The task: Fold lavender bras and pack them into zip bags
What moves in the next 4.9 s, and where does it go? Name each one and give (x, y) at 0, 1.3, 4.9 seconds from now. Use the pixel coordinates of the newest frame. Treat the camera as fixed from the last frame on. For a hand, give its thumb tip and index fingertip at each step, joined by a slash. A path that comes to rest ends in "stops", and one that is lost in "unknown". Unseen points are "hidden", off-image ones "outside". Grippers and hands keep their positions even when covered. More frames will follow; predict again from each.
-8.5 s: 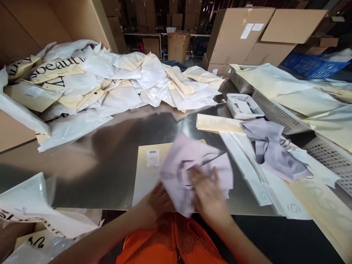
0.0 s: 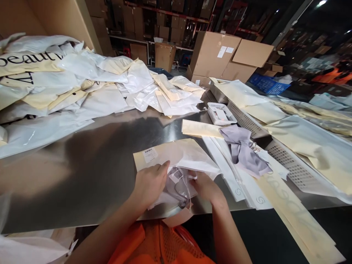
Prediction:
left hand: (164, 169)/(168, 163) (146, 213)/(137, 233) (78, 113)/(77, 106)
right hand: (189, 178)/(184, 175) (181, 180)/(176, 176) unknown

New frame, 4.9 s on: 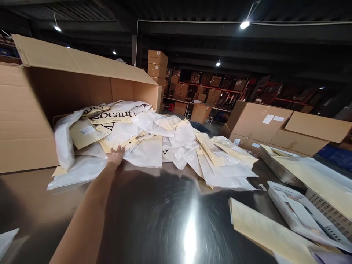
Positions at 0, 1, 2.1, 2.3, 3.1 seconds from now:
clear and cream zip bag with barcode label: (143, 153) (160, 204) outside outside outside
white and cream bag with black lettering: (118, 137) (121, 187) (126, 196) stops
white frosted zip bag: (80, 170) (57, 230) outside stops
left hand: (122, 156)/(124, 149) (148, 234)/(153, 216) outside outside outside

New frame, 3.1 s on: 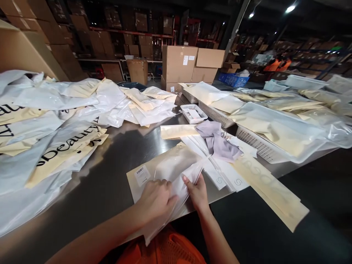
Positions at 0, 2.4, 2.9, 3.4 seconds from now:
lavender bra: (175, 178) (224, 157) (148, 187) (147, 186)
clear and cream zip bag with barcode label: (164, 178) (153, 178) (144, 186) (144, 186)
left hand: (175, 195)/(169, 192) (144, 196)/(159, 189) (128, 238)/(135, 239) (141, 198)/(139, 182)
right hand: (183, 176)/(188, 170) (222, 148)/(221, 146) (152, 216)/(147, 213) (157, 198)/(153, 185)

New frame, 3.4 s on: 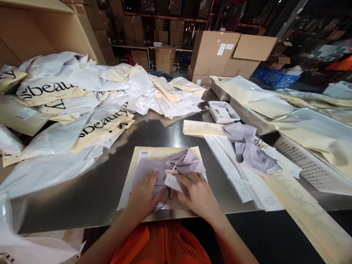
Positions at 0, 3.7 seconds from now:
lavender bra: (168, 178) (145, 177)
right hand: (177, 193)/(174, 179) (213, 172)/(213, 169)

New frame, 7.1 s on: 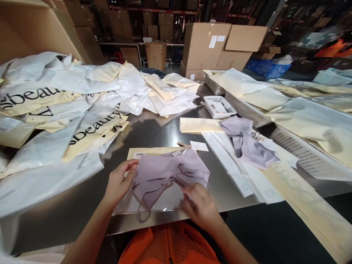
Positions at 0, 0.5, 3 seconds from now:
lavender bra: (171, 174) (180, 138) hidden
clear and cream zip bag with barcode label: (162, 183) (162, 180) (178, 161)
left hand: (135, 165)/(137, 162) (122, 187)/(126, 184) (165, 180)/(163, 189)
right hand: (187, 195)/(176, 183) (175, 143)/(171, 142) unknown

